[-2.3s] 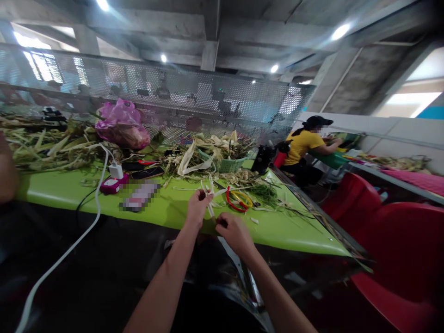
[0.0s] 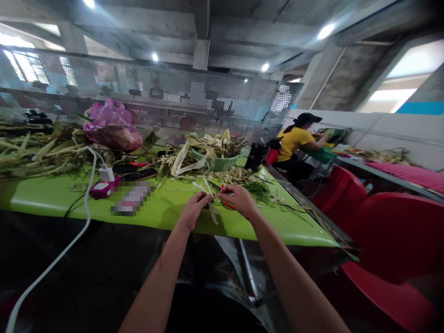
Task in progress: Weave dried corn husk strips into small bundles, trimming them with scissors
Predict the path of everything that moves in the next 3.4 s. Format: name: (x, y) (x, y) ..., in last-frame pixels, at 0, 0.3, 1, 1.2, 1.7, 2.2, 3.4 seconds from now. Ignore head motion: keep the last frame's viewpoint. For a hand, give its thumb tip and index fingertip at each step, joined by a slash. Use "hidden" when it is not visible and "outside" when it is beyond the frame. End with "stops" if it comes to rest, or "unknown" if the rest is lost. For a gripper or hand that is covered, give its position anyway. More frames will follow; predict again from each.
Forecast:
left hand: (211, 196)/(212, 198) (211, 196)/(211, 199) (219, 203)/(217, 205) (221, 204)/(220, 203) (220, 204)/(218, 206) (207, 192)/(211, 192) (211, 195)/(214, 199)
right hand: (218, 194)/(220, 197) (223, 193)/(223, 195) (215, 188)/(216, 185) (210, 193)/(209, 188) (206, 187)/(207, 187) (214, 198)/(216, 200) (217, 189)/(217, 192)

